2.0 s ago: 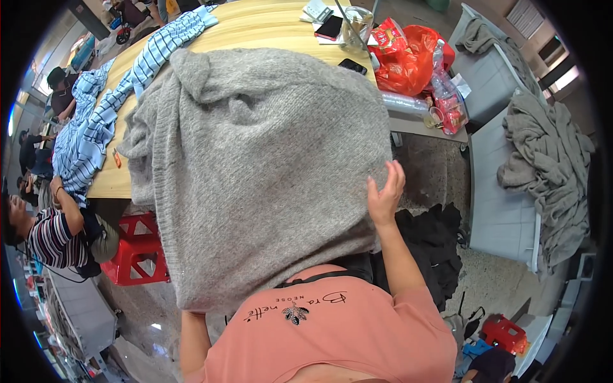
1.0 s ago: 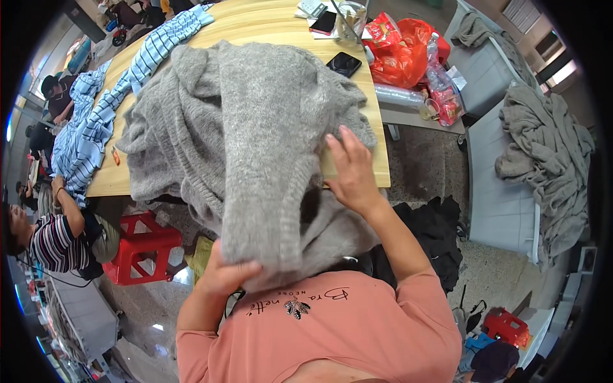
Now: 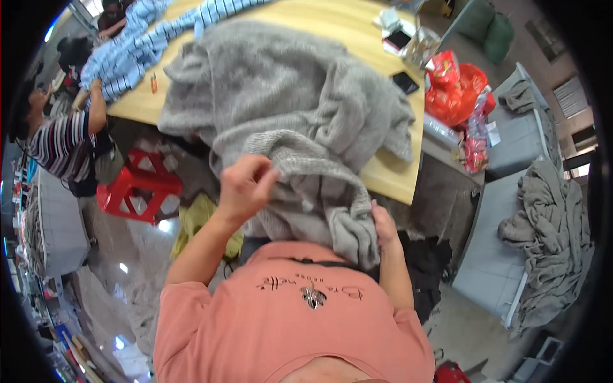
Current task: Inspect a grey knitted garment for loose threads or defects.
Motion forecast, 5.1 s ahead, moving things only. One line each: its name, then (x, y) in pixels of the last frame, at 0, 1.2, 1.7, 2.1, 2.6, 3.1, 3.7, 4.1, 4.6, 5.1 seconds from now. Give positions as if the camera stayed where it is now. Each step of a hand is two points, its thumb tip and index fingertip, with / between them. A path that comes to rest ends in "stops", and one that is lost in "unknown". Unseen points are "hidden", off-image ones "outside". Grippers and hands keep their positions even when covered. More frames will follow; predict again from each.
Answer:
grey knitted sweater: (306, 191) (287, 207) (304, 212) (279, 230) (294, 217) (282, 207) (298, 213) (310, 210) (284, 222) (280, 212)
left hand: (278, 177)/(271, 166) (111, 155)/(122, 148) (274, 204)/(268, 185) (178, 161)/(189, 149) (248, 192)/(238, 174) (306, 226)/(297, 226) (310, 234)/(298, 206) (299, 211)/(301, 200) (305, 201)/(313, 207) (293, 219)/(290, 212)
right hand: (373, 206)/(359, 204) (501, 253)/(502, 226) (393, 207)/(395, 211) (442, 258)/(438, 258) (362, 226)/(373, 214) (330, 238)/(329, 212) (328, 211)/(322, 198) (345, 214)/(337, 213) (325, 239)/(321, 213) (306, 218)/(306, 220)

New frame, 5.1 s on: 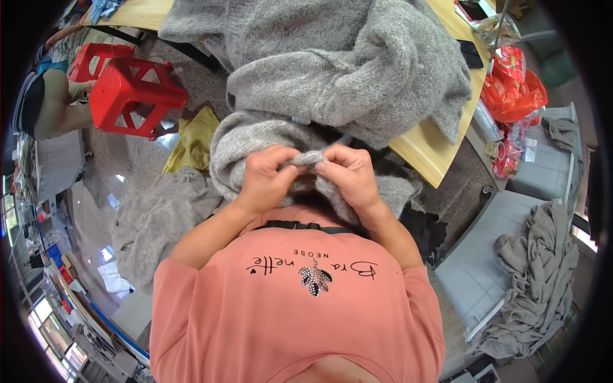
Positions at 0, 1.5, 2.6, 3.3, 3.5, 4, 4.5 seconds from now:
grey knitted sweater: (287, 153) (300, 157) (287, 154) (289, 150) (289, 148) (302, 161) (299, 159)
left hand: (302, 166)/(300, 156) (308, 161)/(315, 152) (316, 174)/(320, 170) (308, 167)/(317, 162) (310, 164)/(317, 157) (292, 150)/(295, 153) (306, 164)/(308, 163)
right hand: (318, 169)/(318, 171) (337, 190)/(335, 179) (329, 179)/(329, 170) (332, 171)/(329, 166) (332, 164)/(330, 158) (352, 157)/(354, 161) (314, 177)/(312, 168)

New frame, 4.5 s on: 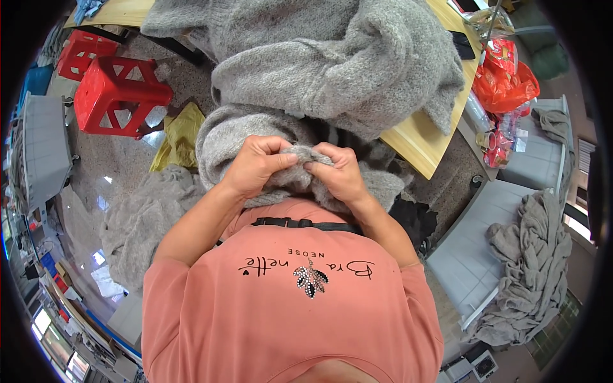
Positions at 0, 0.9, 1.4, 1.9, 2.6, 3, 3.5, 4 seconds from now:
grey knitted sweater: (287, 153) (293, 154) (285, 148) (288, 145) (280, 142) (289, 153) (287, 153) (292, 156)
left hand: (295, 158)/(297, 157) (308, 148)/(307, 151) (313, 167)/(314, 167) (304, 164)/(304, 160) (304, 157)/(304, 157) (278, 156)/(284, 151) (299, 173)/(297, 168) (275, 146)/(280, 144)
right hand: (304, 171)/(302, 162) (368, 183)/(363, 172) (329, 180)/(323, 172) (331, 169)/(317, 154) (316, 165)/(322, 162) (347, 157)/(343, 148) (348, 160)/(342, 148) (346, 181)/(347, 170)

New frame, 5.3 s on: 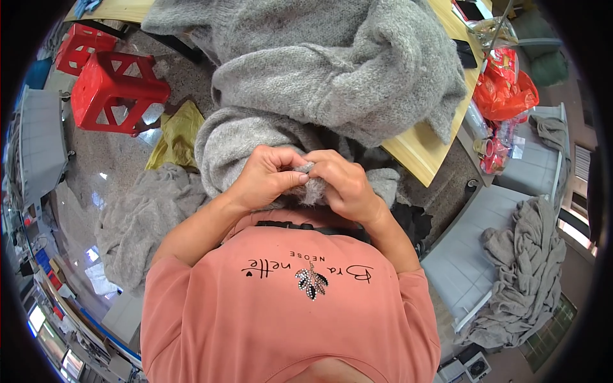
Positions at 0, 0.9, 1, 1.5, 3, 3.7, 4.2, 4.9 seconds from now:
grey knitted sweater: (278, 148) (274, 149) (274, 146) (288, 153) (288, 160) (293, 162) (287, 152) (292, 162)
left hand: (307, 179)/(310, 174) (305, 168)/(305, 165) (306, 166)/(305, 164) (284, 152)/(291, 146) (297, 160)/(301, 163) (287, 145)/(289, 153) (312, 175)/(309, 176) (308, 175)/(309, 174)
right hand: (326, 179)/(315, 174) (329, 178)/(322, 170) (327, 177)/(321, 169) (334, 165)/(329, 156) (317, 189)/(309, 174) (347, 165)/(342, 152) (322, 183)/(323, 179) (328, 179)/(331, 168)

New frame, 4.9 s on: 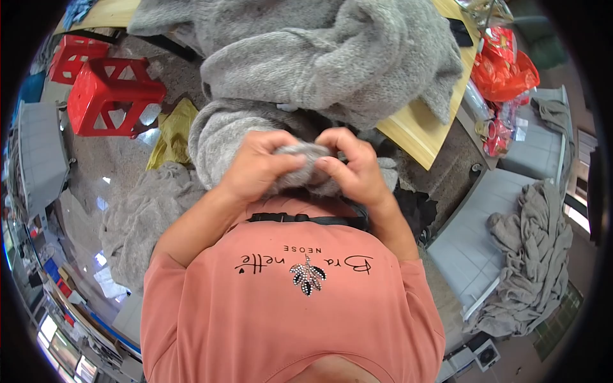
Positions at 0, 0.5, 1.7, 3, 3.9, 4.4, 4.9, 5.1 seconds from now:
grey knitted sweater: (283, 148) (320, 167) (284, 148) (286, 166) (165, 133) (63, 306) hidden hidden
grey knitted sweater: (316, 56) (316, 56) (316, 56) (316, 56) (316, 56) (316, 56) (316, 56) (294, 27)
left hand: (300, 161)/(301, 159) (229, 160)/(231, 165) (307, 169)/(310, 159) (310, 257)/(300, 250) (39, 189)/(39, 172) unknown
right hand: (322, 164)/(324, 153) (395, 202)/(396, 194) (331, 173)/(326, 159) (342, 184)/(335, 163) (355, 173)/(354, 165) (336, 153)/(336, 148) (336, 152)/(337, 142) (369, 121)/(372, 113)

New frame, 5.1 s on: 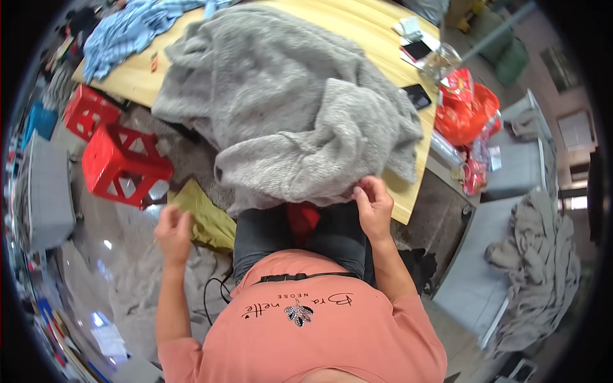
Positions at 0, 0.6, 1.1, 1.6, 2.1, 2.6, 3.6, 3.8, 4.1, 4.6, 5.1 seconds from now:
grey knitted sweater: (292, 124) (342, 175) (329, 129) (312, 146) (317, 156) (306, 145) (350, 170) (326, 157) (341, 154) (362, 276) (421, 263)
left hand: (188, 221)/(183, 214) (234, 323)/(228, 319) (323, 246)/(323, 212) (312, 280)/(314, 268) (308, 296)/(290, 275) (304, 289)/(292, 275) (287, 291)/(272, 280) (317, 264)/(313, 258) (336, 173)/(339, 165) unknown
right hand: (355, 192)/(357, 185) (389, 169)/(374, 161) (327, 278)/(319, 226) (345, 180)/(357, 145) (352, 182)/(359, 172) (361, 181)/(363, 170) (408, 170)/(400, 156) (353, 225)/(353, 177) (359, 210)/(380, 187) (468, 252)/(466, 245) (501, 258)/(501, 244)

